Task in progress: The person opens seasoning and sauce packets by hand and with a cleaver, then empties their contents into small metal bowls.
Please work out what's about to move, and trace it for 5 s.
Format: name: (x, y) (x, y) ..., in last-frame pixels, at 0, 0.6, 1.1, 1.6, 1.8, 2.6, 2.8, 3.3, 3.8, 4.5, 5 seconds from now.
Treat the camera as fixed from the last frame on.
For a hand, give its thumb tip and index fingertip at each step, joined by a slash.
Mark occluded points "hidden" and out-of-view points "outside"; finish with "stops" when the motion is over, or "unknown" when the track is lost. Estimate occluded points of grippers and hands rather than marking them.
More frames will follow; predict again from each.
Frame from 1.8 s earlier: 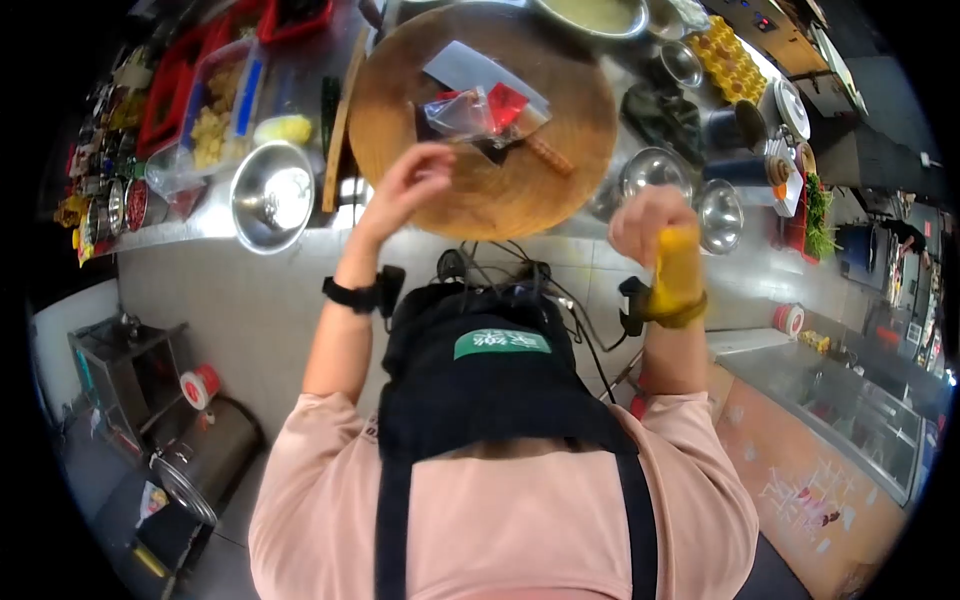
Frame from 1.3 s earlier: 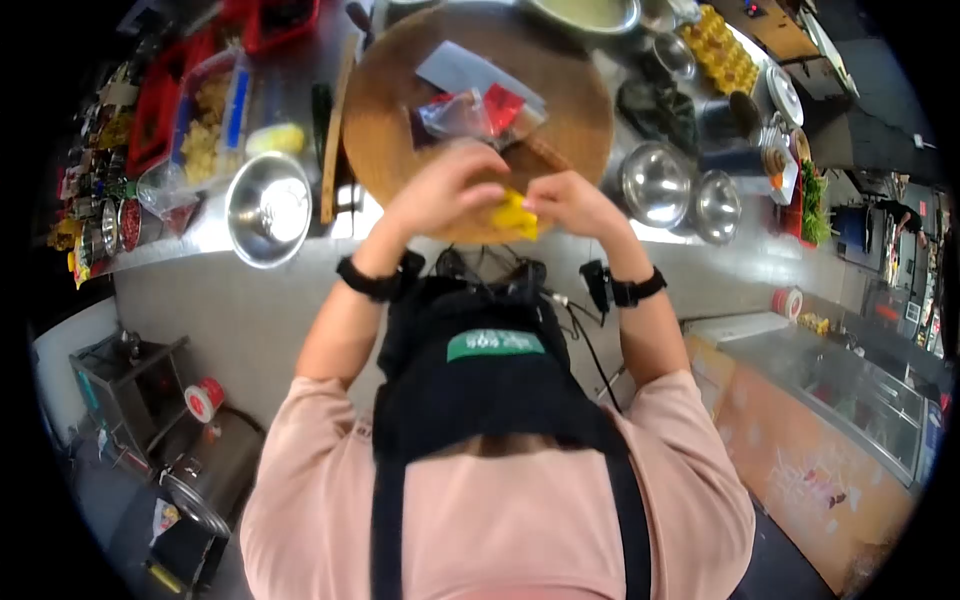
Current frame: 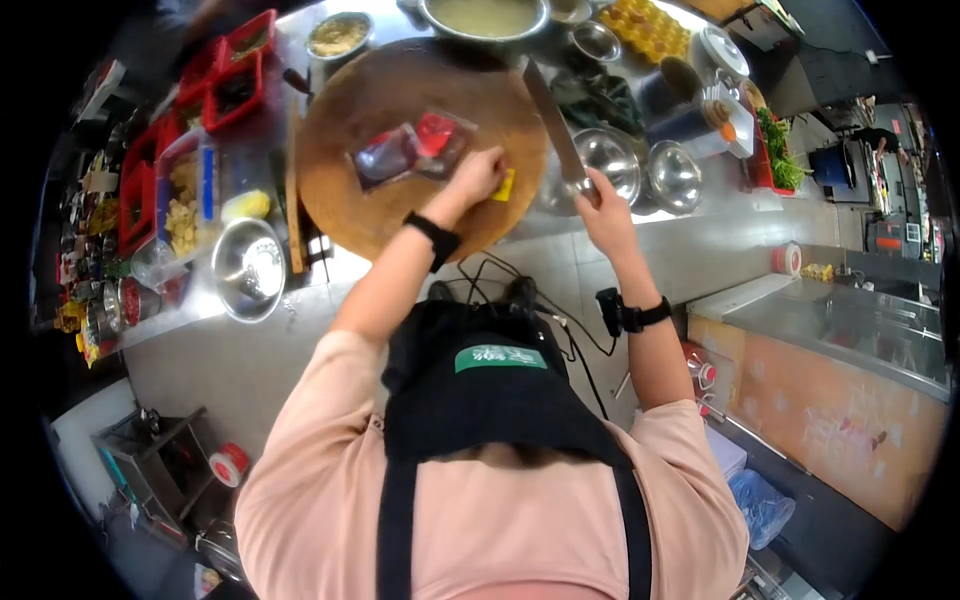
yellow seasoning packet: (502, 184) (513, 183) (514, 185) (513, 185) (512, 185) (505, 181) (506, 179) (503, 197) (569, 217) (663, 189) (668, 185)
cleaver with wooden handle: (558, 132) (556, 201) (543, 193) (560, 122) (527, 119) (518, 119) stops
left hand: (507, 171)/(499, 166) (497, 189)/(505, 179) (499, 187)/(503, 180) (497, 193)/(506, 174) (495, 191)/(507, 165) (496, 197)/(506, 183) (496, 196)/(506, 183) (498, 194)/(497, 181) (566, 206)/(563, 205) (670, 190)/(669, 184) (674, 183)/(669, 181)
right hand: (579, 200)/(587, 172) (602, 265)/(594, 225) (596, 256)/(580, 215) (595, 200)/(582, 167) (551, 177)/(537, 154) (515, 179)/(526, 173) (510, 181)/(524, 172) (515, 183)/(515, 184) (577, 203)/(578, 201) (677, 181)/(675, 184) (679, 163)/(680, 162)

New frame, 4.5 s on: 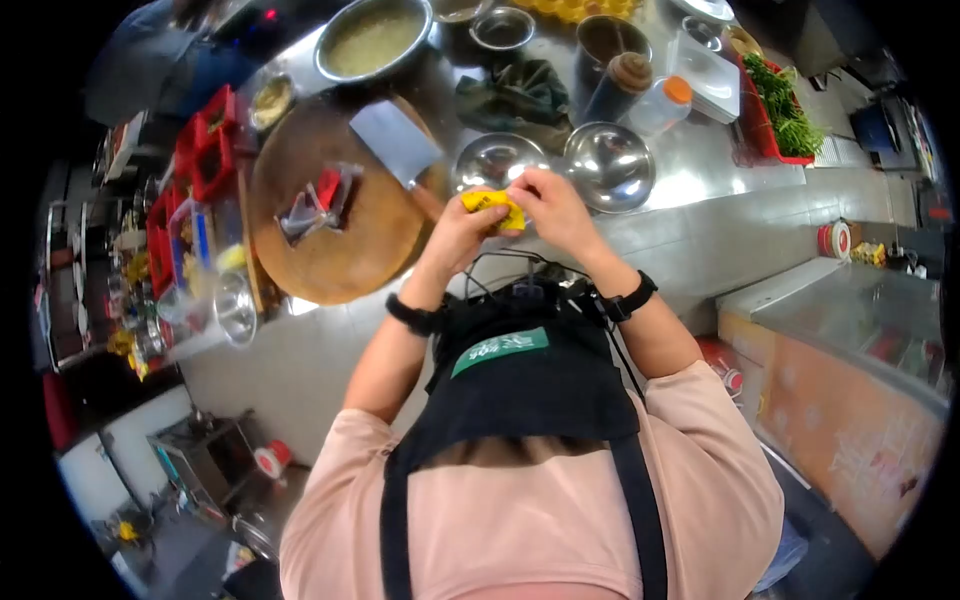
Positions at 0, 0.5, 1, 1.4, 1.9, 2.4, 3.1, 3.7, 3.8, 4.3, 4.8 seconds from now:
yellow seasoning packet: (494, 207) (499, 200) (480, 180) (494, 172) (492, 159) (500, 170) (502, 160) stops
left hand: (504, 207)/(509, 196) (513, 194)/(513, 191) (488, 180)/(475, 168) (489, 165)/(485, 155) (470, 158)/(467, 147) (483, 169)/(483, 158) (479, 170)/(479, 161) (484, 176)/(481, 175) (482, 176)/(479, 175) (480, 174)/(477, 170) (480, 171)/(476, 167)
right hand: (511, 192)/(516, 194) (507, 167)/(513, 164) (536, 175)/(528, 177) (545, 168)/(539, 171) (515, 163)/(516, 159) (514, 164)/(514, 160) (525, 167)/(526, 166) (531, 167)/(528, 166) (533, 167)/(528, 166) (532, 166)/(526, 162) (531, 161)/(526, 157)

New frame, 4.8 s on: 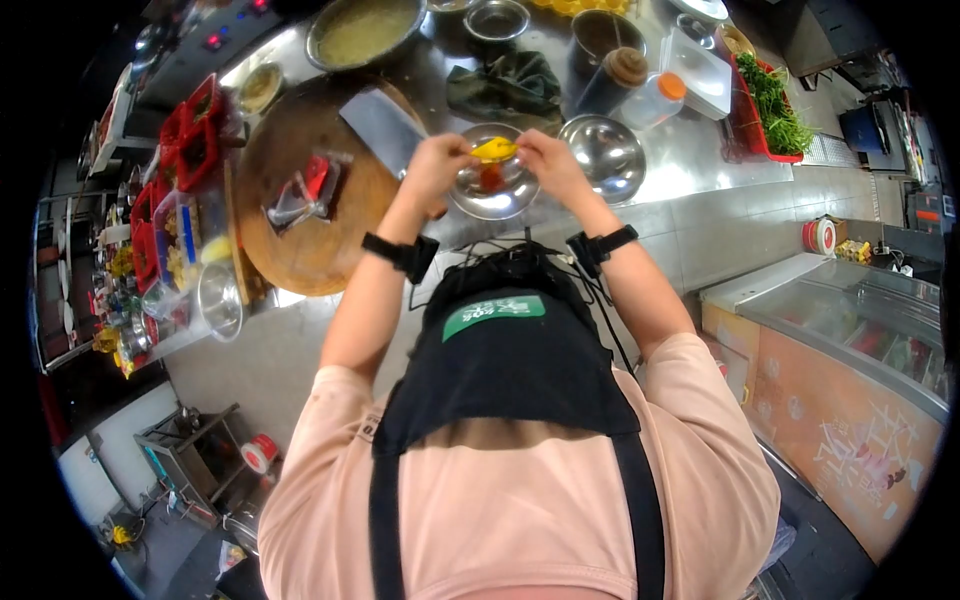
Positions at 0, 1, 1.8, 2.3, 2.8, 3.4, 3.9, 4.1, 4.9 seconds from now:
yellow seasoning packet: (494, 150) (495, 143) (500, 135) (499, 137) (500, 139) (488, 143) (488, 142) (488, 144) (389, 181)
left hand: (473, 161)/(469, 157) (473, 157)/(467, 152) (479, 147)/(468, 143) (478, 152)/(470, 148) (479, 153)/(471, 152) (474, 163)/(469, 153) (476, 157)/(470, 147) (478, 156)/(469, 149) (400, 194)/(386, 189)
right hand: (525, 152)/(520, 148) (523, 146)/(521, 141) (520, 144)/(518, 143) (522, 141)/(520, 139) (521, 142)/(521, 140) (514, 143)/(513, 138) (514, 145)/(510, 137) (514, 148)/(512, 142) (478, 168)/(479, 166)

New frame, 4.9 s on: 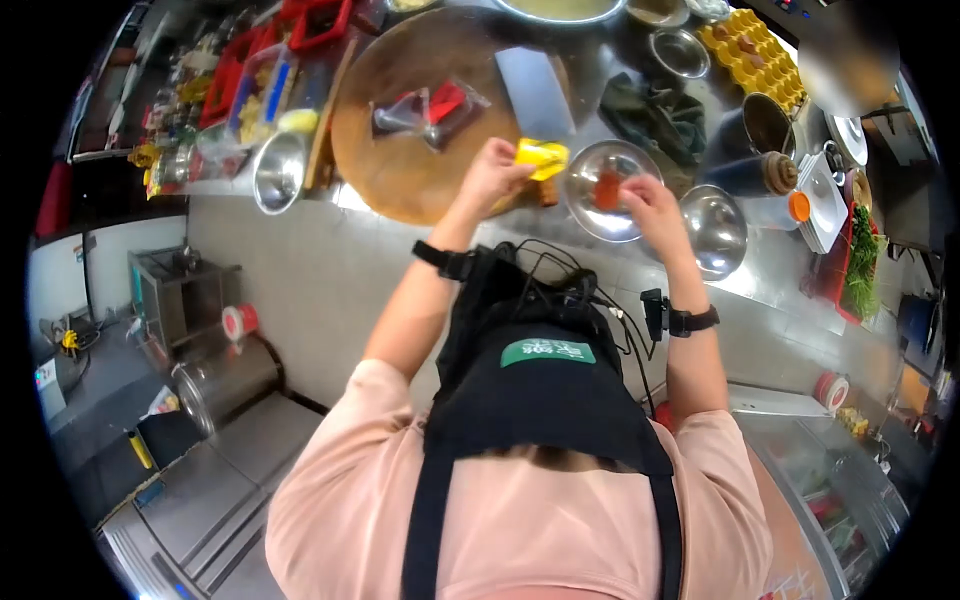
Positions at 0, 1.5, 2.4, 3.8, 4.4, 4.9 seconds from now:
yellow seasoning packet: (542, 157) (467, 163) stops
cleaver with wooden handle: (537, 105) (537, 105) (548, 176) (554, 120) (538, 114) (538, 114)
red sauce packet: (446, 100) (452, 160) (513, 171) (512, 177) (492, 175) (497, 180)
left hand: (531, 168)/(518, 155) (423, 156)/(418, 151) (491, 151)/(504, 141) (500, 154)/(506, 142) (464, 167)/(460, 160) (489, 162)/(487, 165)
right hand: (621, 190)/(622, 188) (454, 157)/(461, 151) (535, 271)/(545, 220) (540, 205)/(532, 168) (472, 176)/(474, 165) (487, 180)/(496, 185)

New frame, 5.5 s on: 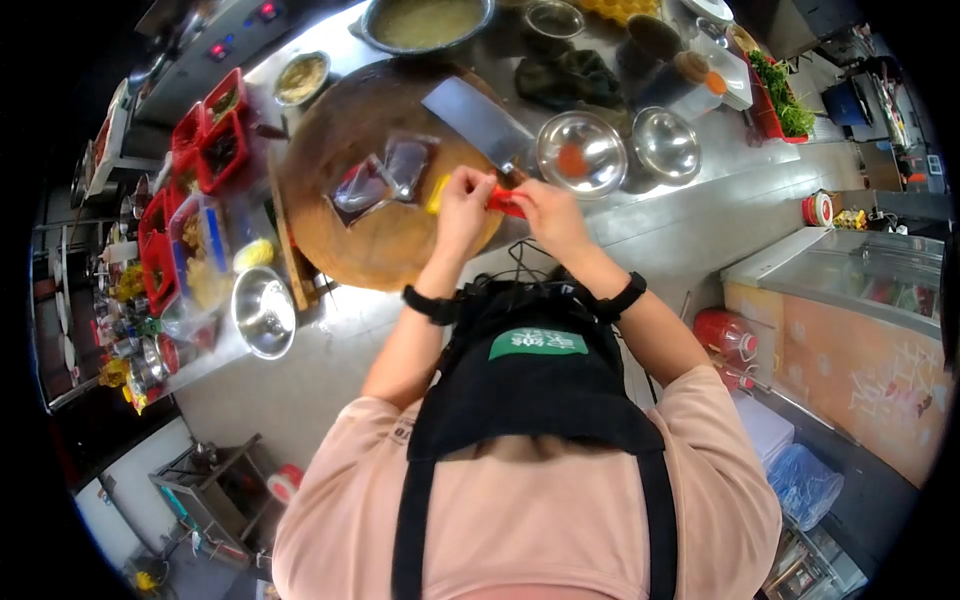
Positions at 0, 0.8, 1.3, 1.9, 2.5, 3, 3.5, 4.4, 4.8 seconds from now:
red sauce packet: (507, 202) (603, 182) (599, 164) (595, 159) (586, 158) (587, 158) (601, 162) (595, 156) (603, 161)
left hand: (490, 177)/(489, 185) (593, 166)/(590, 170) (590, 151)/(587, 161) (605, 160)/(608, 167) (596, 154)/(606, 161) stops
right hand: (518, 197)/(522, 198) (624, 192)/(611, 176) (619, 170)/(615, 168) (611, 167)/(621, 168) (600, 158)/(614, 167) (601, 161)/(607, 173) (603, 152)/(610, 165) (606, 148)/(614, 164) (607, 143)/(605, 156)

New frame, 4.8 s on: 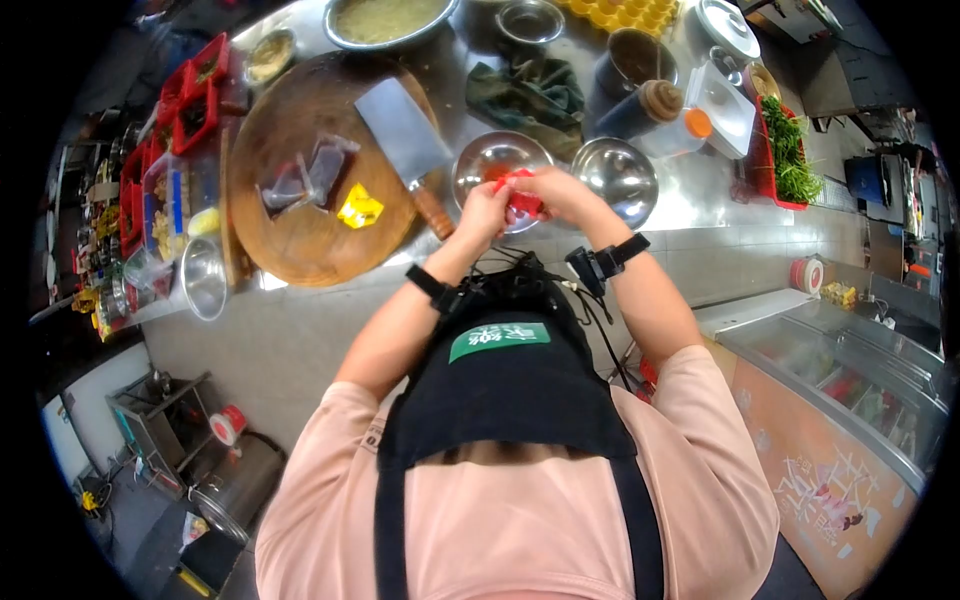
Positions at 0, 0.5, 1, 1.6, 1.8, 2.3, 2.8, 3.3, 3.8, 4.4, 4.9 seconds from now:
red sauce packet: (521, 195) (517, 186) (520, 191) (365, 206) stops
red sauce packet: hidden hidden (281, 169) (281, 169) (281, 169) (283, 168) (262, 165) (254, 197) (291, 248) (304, 282) (305, 298)
left hand: (508, 183)/(517, 197) (511, 188)/(520, 201) (506, 187)/(512, 201) (352, 207)/(350, 215) (347, 211)/(330, 212) (279, 162)/(272, 155) (255, 158)/(251, 154) (240, 201)/(237, 186) (274, 251)/(270, 244) (290, 278)/(294, 278) (296, 287)/(291, 290)
right hand: (514, 180)/(511, 193) (513, 181)/(514, 188) (525, 175)/(532, 183) (505, 186)/(510, 195) (452, 202)/(460, 204) (392, 242)/(403, 234) (412, 254)/(421, 249) (444, 308)/(446, 300) (442, 333)/(444, 316) (299, 283)/(305, 271) (299, 300)/(301, 292)

